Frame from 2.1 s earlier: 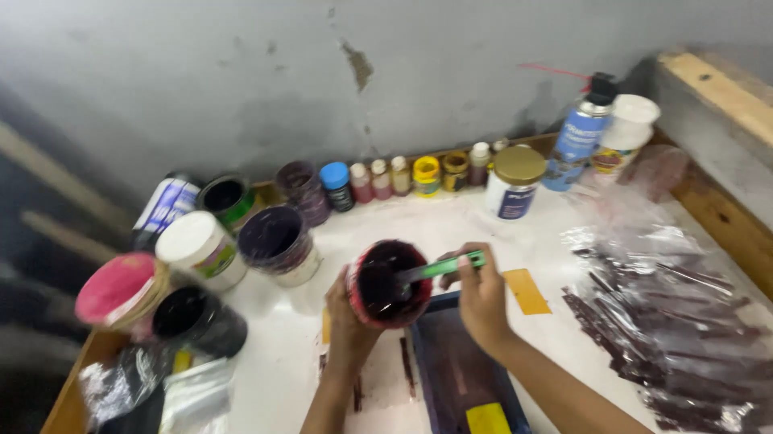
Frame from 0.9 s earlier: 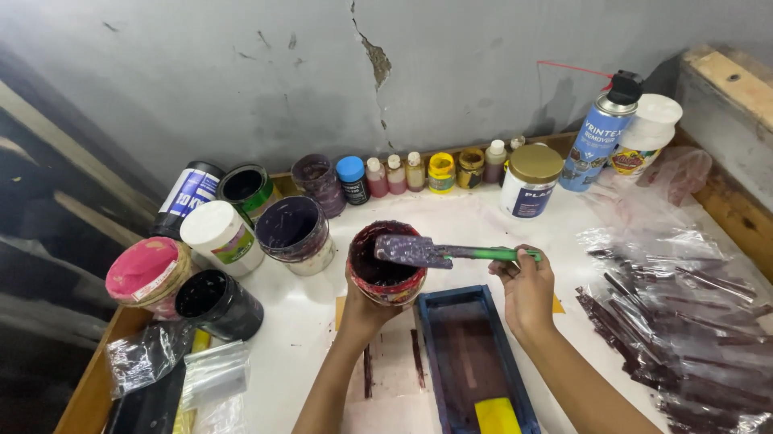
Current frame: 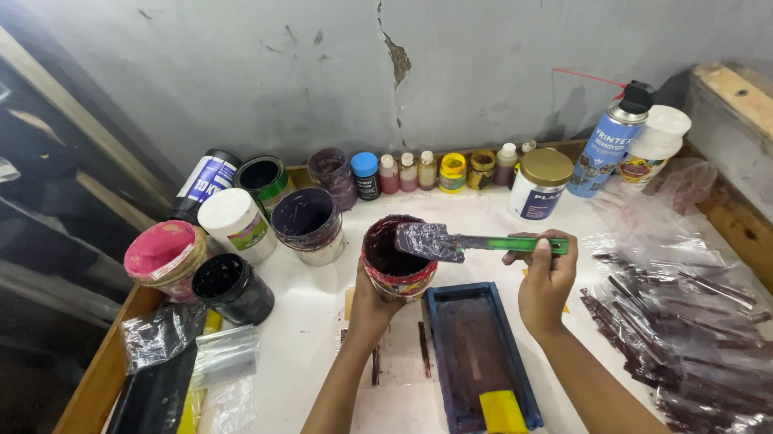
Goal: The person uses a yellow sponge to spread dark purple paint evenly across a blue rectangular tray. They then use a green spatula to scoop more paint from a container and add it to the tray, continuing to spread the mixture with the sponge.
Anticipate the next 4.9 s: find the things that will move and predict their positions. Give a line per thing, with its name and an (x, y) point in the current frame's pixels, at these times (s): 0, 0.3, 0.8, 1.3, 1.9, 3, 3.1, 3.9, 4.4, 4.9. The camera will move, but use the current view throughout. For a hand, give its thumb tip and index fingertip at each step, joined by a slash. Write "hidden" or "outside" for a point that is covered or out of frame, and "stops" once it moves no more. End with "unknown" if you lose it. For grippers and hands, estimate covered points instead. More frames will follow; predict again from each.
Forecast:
green-handled spatula: (479, 242) (454, 252) (540, 290) (540, 347) (533, 341) (529, 342) (539, 346) (536, 346) (528, 344) (536, 343)
left hand: (421, 297)/(371, 241) (407, 305)/(345, 274) (421, 380)/(384, 347) (453, 394)/(440, 360) (454, 392)/(440, 352) stops
right hand: (547, 241)/(541, 237) (520, 265)/(516, 264) (622, 321)/(624, 323) (605, 382)/(603, 372) (601, 373)/(599, 366) (585, 367)/(583, 361) (604, 380)/(602, 372) (600, 384)/(598, 371) (582, 366)/(581, 360) (595, 365)/(596, 361)

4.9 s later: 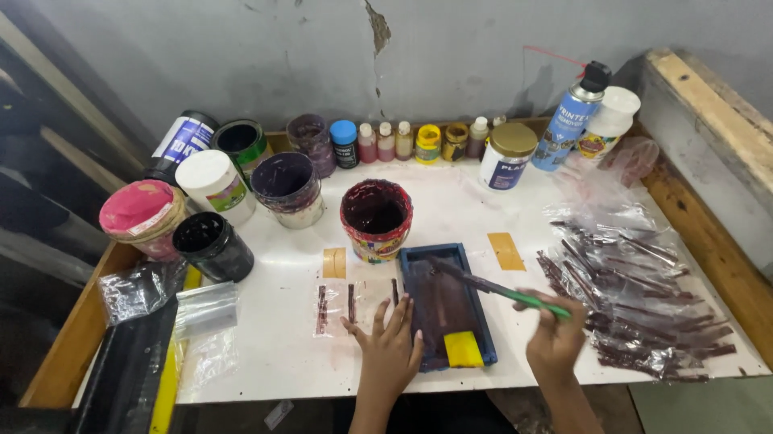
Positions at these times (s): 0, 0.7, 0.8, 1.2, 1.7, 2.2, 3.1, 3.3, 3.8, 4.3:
right hand: (543, 304)/(543, 300) (544, 305)/(545, 300) (535, 305)/(536, 298) (536, 299)/(536, 293) (560, 309)/(561, 303) (567, 310)/(571, 305) (532, 291)/(531, 287) (559, 303)/(560, 297) (556, 310)/(558, 303) (544, 303)/(543, 299)

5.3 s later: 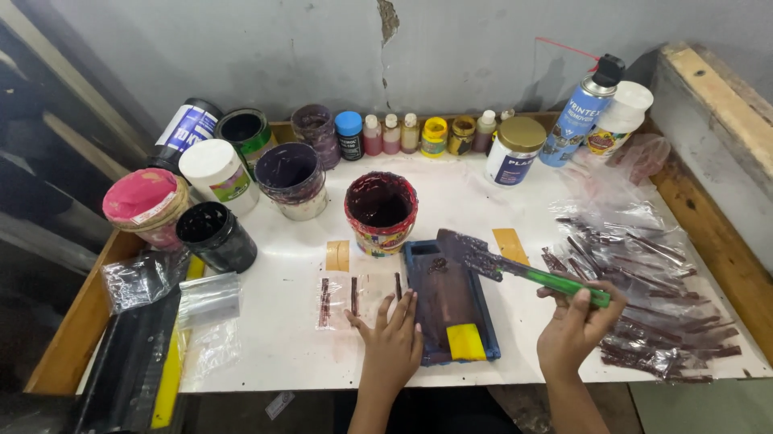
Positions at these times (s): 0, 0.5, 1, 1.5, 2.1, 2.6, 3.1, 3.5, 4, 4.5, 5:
red-rimmed paint tub: (380, 212) (380, 212) (380, 212) (380, 212) (389, 206) (384, 195) stops
green-handled spatula: (519, 270) (509, 266) (451, 214) (422, 187) stops
yellow sponge squeegee: (465, 341) (465, 341) (465, 341) (465, 341) (465, 341) (465, 341) (467, 339) (473, 323) (501, 243) (467, 245) (466, 242)
left hand: (421, 328)/(417, 296) (424, 326)/(416, 293) (427, 323)/(418, 290) (412, 326)/(400, 295) (390, 239)/(339, 193) (416, 323)/(393, 283) (392, 329)/(376, 299) (405, 335)/(395, 310) (421, 336)/(409, 296) (425, 329)/(417, 288) (425, 327)/(416, 284)
right hand: (584, 292)/(592, 286) (572, 296)/(582, 295) (501, 221)/(505, 214) (478, 226)/(481, 207) (557, 328)/(576, 314) (486, 370)/(488, 334) (482, 364)/(476, 346) (483, 334)/(477, 311) (513, 249)/(511, 244) (480, 259)/(476, 257) (479, 261)/(477, 257)

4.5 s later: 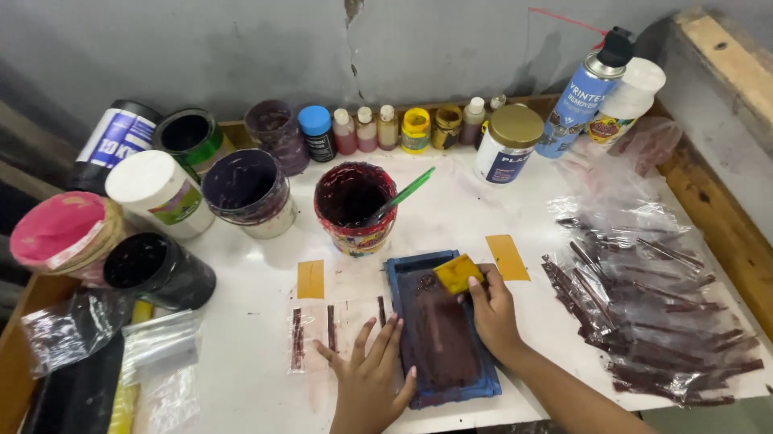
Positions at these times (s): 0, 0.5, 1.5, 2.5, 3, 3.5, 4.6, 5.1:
yellow sponge squeegee: (458, 274) (457, 271) (444, 280) (443, 284) (449, 286) (448, 292) (450, 289) (439, 312)
right hand: (473, 278)/(467, 274) (472, 281)/(469, 273) (452, 293)/(452, 278) (453, 293)/(450, 278) (461, 292)/(457, 279) (461, 298)/(454, 282) (464, 294)/(460, 281) (455, 322)/(446, 310)

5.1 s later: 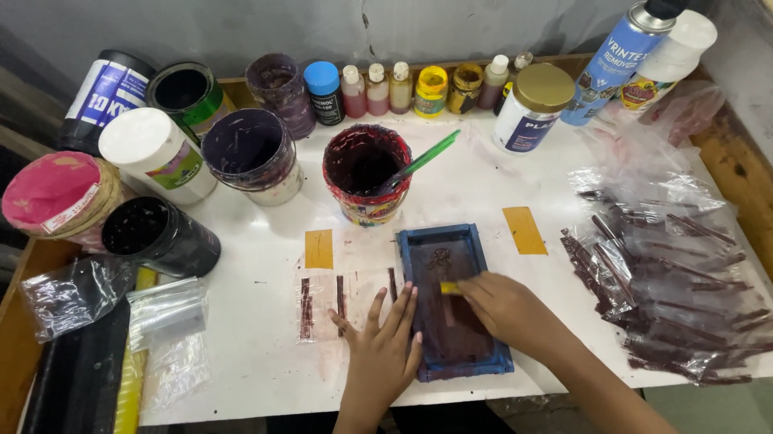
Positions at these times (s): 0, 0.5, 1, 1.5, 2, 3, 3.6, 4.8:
yellow sponge squeegee: (453, 288) (451, 281) (446, 289) (449, 305) (443, 290) (463, 364) (469, 368) (535, 423)
left hand: (422, 335)/(416, 292) (422, 336)/(416, 293) (421, 336)/(414, 292) (421, 336)/(415, 293) (422, 335)/(415, 293) (422, 338)/(415, 294) (424, 340)/(416, 295) (394, 350)/(380, 313)
right hand: (467, 299)/(458, 286) (467, 289)/(454, 278) (460, 290)/(453, 275) (476, 297)/(453, 284) (459, 289)/(452, 275) (499, 350)/(462, 348) (493, 357)/(471, 335) (423, 380)/(497, 333)

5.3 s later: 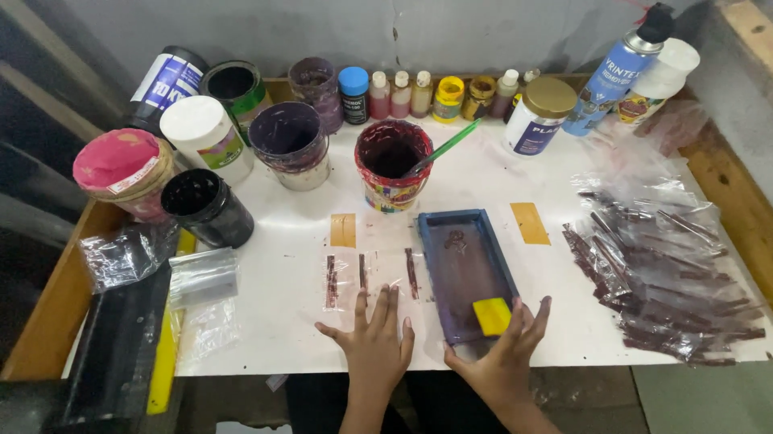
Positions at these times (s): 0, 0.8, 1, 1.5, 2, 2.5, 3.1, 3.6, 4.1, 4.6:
blue rectangular tray frame: (471, 278) (498, 261) (500, 260) (505, 261) (509, 259) (514, 258) (478, 280) (462, 278) stops
left hand: (408, 324)/(395, 287) (410, 323)/(389, 288) (410, 322)/(389, 285) (475, 334)/(454, 297) (494, 340)/(473, 291) (522, 343)/(505, 306) (446, 327)/(438, 295) (440, 325)/(430, 296) (442, 325)/(431, 296) (446, 323)/(434, 284)
right hand: (445, 348)/(516, 301) (506, 321)/(582, 280) (508, 320)/(583, 281) (514, 319)/(587, 280) (522, 319)/(597, 277) (527, 321)/(601, 278) (448, 347)/(525, 308) (435, 349)/(493, 310) (434, 351)/(492, 312) (477, 368)/(486, 324)

